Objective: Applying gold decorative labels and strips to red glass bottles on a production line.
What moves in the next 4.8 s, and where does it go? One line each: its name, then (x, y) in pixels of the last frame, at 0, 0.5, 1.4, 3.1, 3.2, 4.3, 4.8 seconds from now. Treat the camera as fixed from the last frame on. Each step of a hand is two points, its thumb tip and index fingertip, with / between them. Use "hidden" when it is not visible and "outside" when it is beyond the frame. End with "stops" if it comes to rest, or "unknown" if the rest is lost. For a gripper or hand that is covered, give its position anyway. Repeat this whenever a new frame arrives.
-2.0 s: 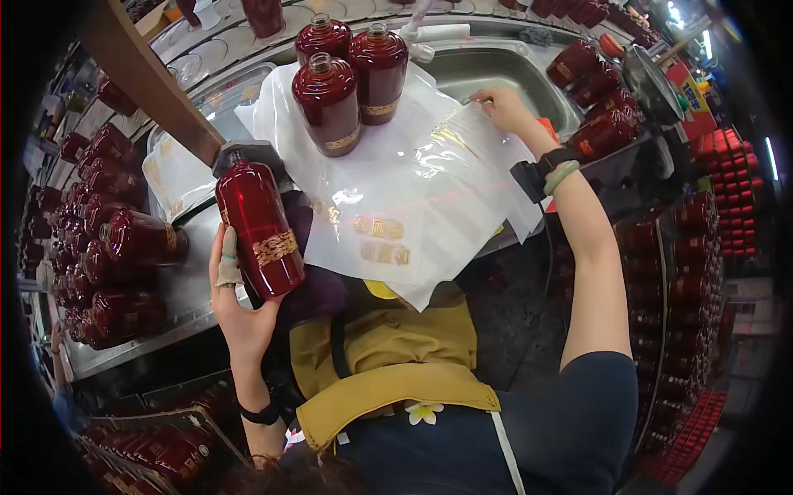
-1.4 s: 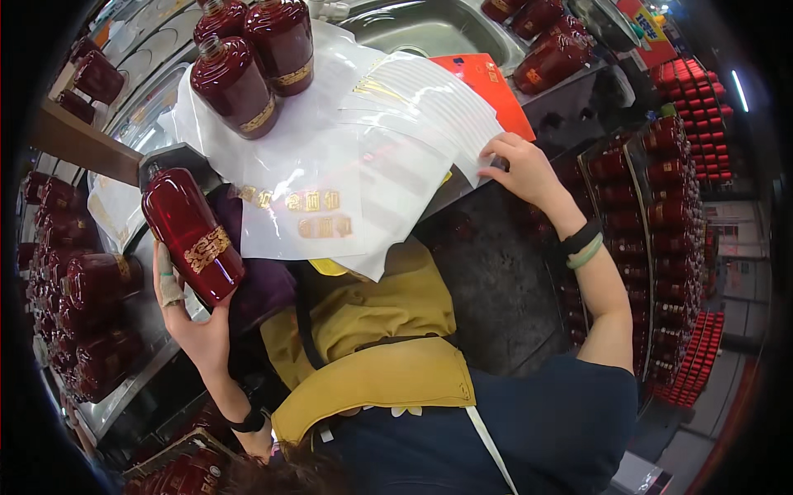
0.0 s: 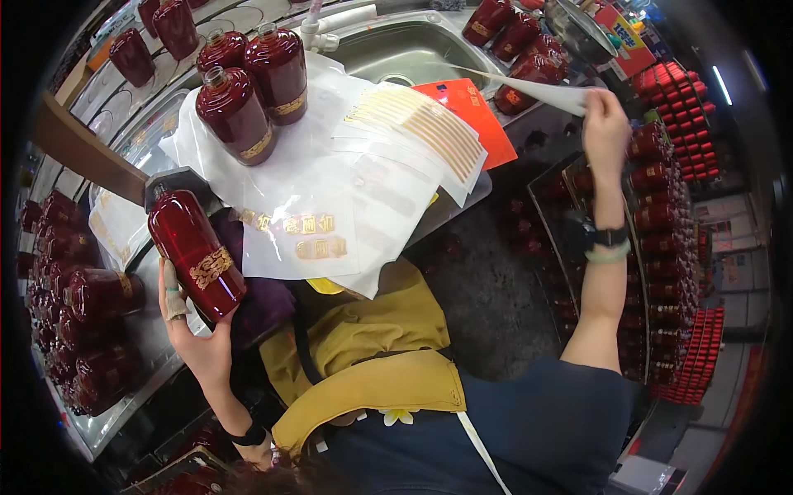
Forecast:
red glass bottle with gold labels: (197, 252) (194, 250) (197, 252) (206, 238) stops
white translucent cover sheet: (539, 90) (507, 207) hidden hidden hidden hidden hidden
thin gold decorative strip: hidden hidden (440, 113) (248, 291) stops
left hand: (226, 300)/(169, 260) (221, 298)/(167, 256) (226, 301)/(169, 261) (231, 294)/(197, 269) (232, 294)/(198, 269) (231, 298)/(202, 272) (235, 304)/(227, 297)
right hand: (593, 91)/(590, 91) (519, 174)/(519, 177) (404, 91)/(406, 88) (253, 286)/(265, 280) stops

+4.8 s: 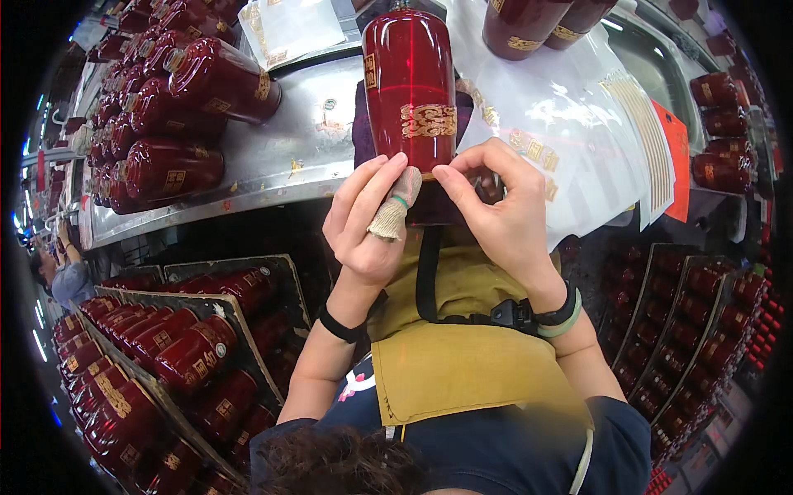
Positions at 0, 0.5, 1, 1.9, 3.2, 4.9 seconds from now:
dark flat scraper: (488, 187) (520, 177) (511, 178) (512, 175) (510, 175) (503, 172)
left hand: (399, 180)/(404, 168) (390, 176)/(394, 168) (400, 174)/(399, 165) (389, 175)/(385, 158) (401, 175)/(402, 163) (409, 177)/(419, 162)
right hand: (441, 174)/(456, 176) (471, 175)/(484, 176) (463, 174)/(476, 176) (465, 171)/(476, 171) (464, 172)/(475, 170) (455, 170)/(467, 167)

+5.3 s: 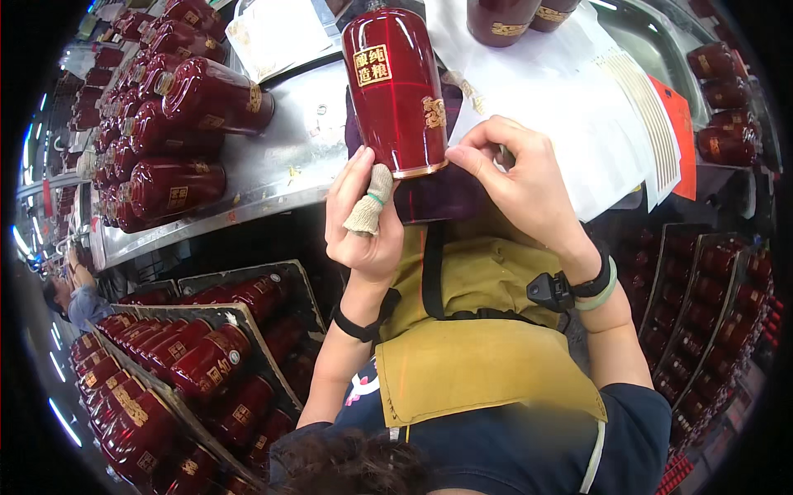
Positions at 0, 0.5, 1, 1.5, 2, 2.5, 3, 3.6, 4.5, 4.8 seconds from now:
red glass bottle with gold labels: (395, 92) (393, 91) (393, 91) (392, 91) (390, 86) (389, 91) (391, 90) (388, 92) (572, 212) (676, 255)
thin gold decorative strip: (420, 171) (413, 172) (410, 174) (398, 176) (402, 171) (397, 171) (398, 172) (401, 171) (542, 318) hidden
dark flat scraper: (502, 156) (482, 157) (479, 158) (489, 170) (437, 188) (452, 186) (444, 187) (466, 175) hidden hidden
right hand: (449, 157)/(465, 158) (431, 160)/(444, 167) (432, 164)/(441, 166) (480, 135)/(468, 129) (441, 161)/(441, 149) (453, 155)/(454, 147) (446, 157)/(448, 148) (467, 151)/(471, 145) (668, 116)/(655, 81) (712, 260)/(712, 251)

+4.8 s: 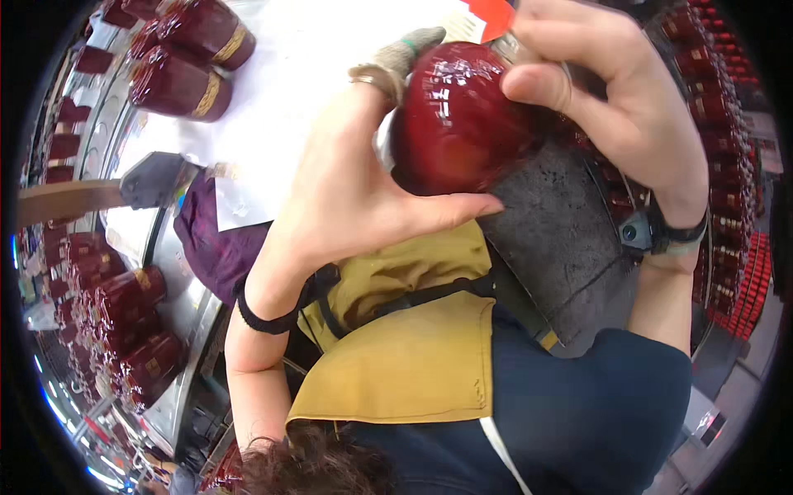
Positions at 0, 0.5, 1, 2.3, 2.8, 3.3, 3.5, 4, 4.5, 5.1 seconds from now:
red glass bottle with gold labels: (465, 118) (530, 133) hidden hidden hidden hidden hidden hidden hidden hidden
dark flat scraper: hidden hidden hidden hidden hidden (271, 172) hidden hidden hidden (211, 168)
red glass bottle with gold labels: hidden hidden hidden hidden hidden (114, 317) (212, 284) (238, 214) (201, 195) (200, 204)
left hand: (462, 198)/(419, 42) (123, 275)/(107, 255) (154, 389)/(141, 386) (88, 270)/(87, 269) (176, 132)/(167, 123) unknown
right hand: (518, 71)/(524, 59) (537, 134)/(540, 133) (489, 143)/(501, 136) (523, 95)/(524, 92) (534, 88)/(535, 87) (237, 267)/(205, 188) (247, 355)/(186, 248) (201, 204)/(219, 203) (166, 192)/(203, 193) (177, 206)/(197, 190)

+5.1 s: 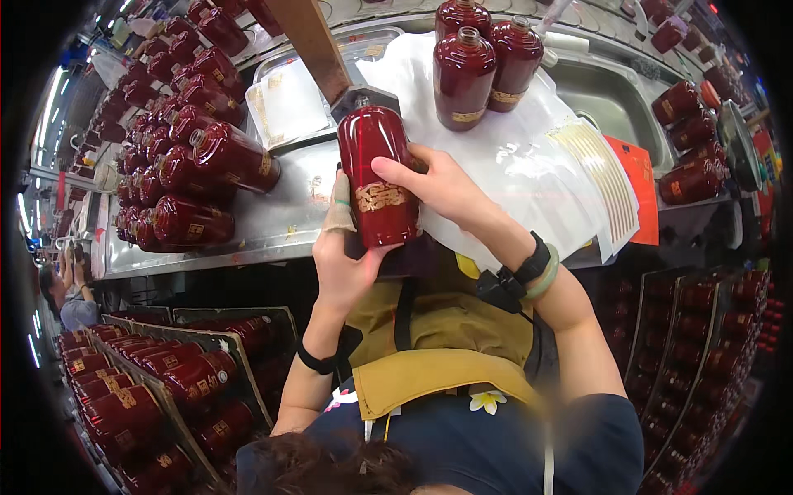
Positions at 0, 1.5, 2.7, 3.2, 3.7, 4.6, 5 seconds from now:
dark flat scraper: (418, 163) hidden (429, 243) (437, 238) (438, 239) (435, 238) (451, 234)
left hand: (393, 237)/(345, 179) (382, 231)/(344, 173) (367, 232)/(350, 193) (369, 231)/(345, 192) unknown
right hand: (376, 164)/(379, 160) (616, 119)/(618, 124) (396, 236)/(404, 237) (400, 232)/(412, 234) (401, 231)/(411, 234) (398, 231)/(410, 235) (413, 233)/(425, 233)

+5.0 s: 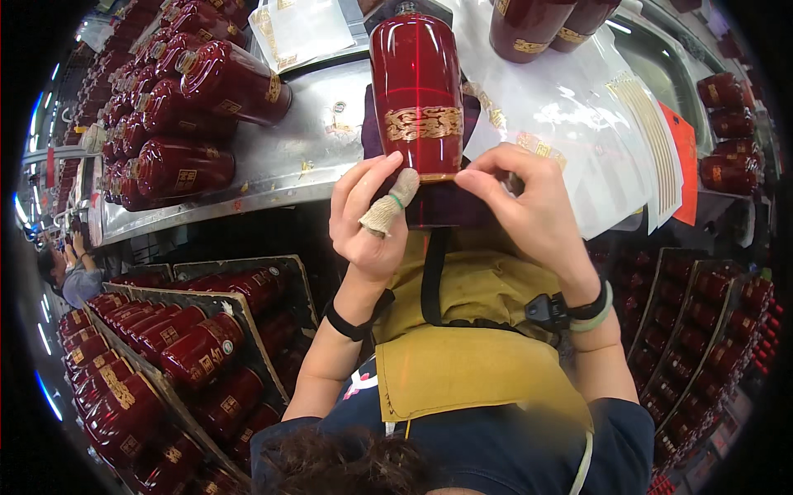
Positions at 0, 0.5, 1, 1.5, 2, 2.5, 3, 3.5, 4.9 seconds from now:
dark flat scraper: (512, 183) (528, 184) (524, 180) (522, 178) (547, 193) (553, 197) (549, 189) hidden (533, 180)
thin gold decorative strip: (437, 177) (438, 177) (445, 175) (440, 175) (458, 172) stops
left hand: (401, 177)/(404, 168) (399, 181)/(383, 163) (407, 177)/(408, 167) (404, 176)/(394, 161) (426, 184)/(371, 125) (413, 171)/(381, 125) (412, 172)/(375, 125) (416, 171)/(377, 125) (411, 174)/(414, 168)
right hand: (465, 177)/(477, 178) (479, 178)/(489, 182) (478, 177)/(487, 178) (473, 175)/(483, 174) (492, 185)/(499, 183) (504, 187)/(510, 190) (503, 177)/(508, 183) unknown

